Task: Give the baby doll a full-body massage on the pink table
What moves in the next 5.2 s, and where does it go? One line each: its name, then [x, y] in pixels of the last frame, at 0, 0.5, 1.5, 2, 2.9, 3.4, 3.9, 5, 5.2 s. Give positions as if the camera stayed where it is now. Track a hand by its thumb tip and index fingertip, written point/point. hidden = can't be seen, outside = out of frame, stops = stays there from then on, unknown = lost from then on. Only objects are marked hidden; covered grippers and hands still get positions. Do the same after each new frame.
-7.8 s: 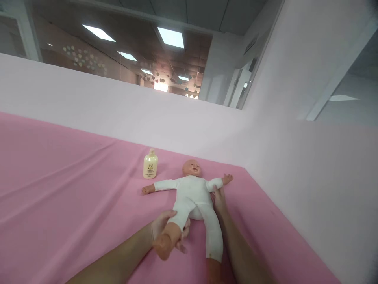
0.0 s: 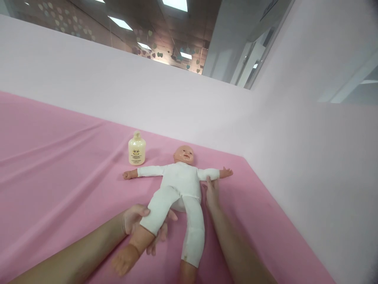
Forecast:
left hand: [150, 212]/[176, 221] [156, 213]/[174, 221] [160, 212]/[175, 225] [154, 241]/[177, 246] [161, 202]/[175, 215] [162, 217]/[178, 229] [160, 188]/[174, 210] [159, 193]/[166, 211] [161, 195]/[166, 216]

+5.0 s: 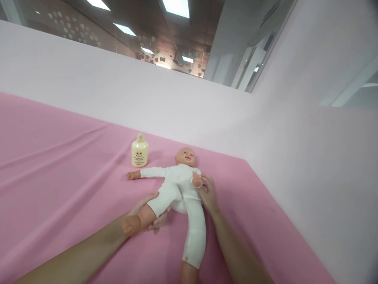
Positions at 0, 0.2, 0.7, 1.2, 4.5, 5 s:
right hand: [196, 186]/[197, 179] [199, 183]/[201, 176] [202, 180]/[205, 174] [203, 180]/[206, 173] unknown

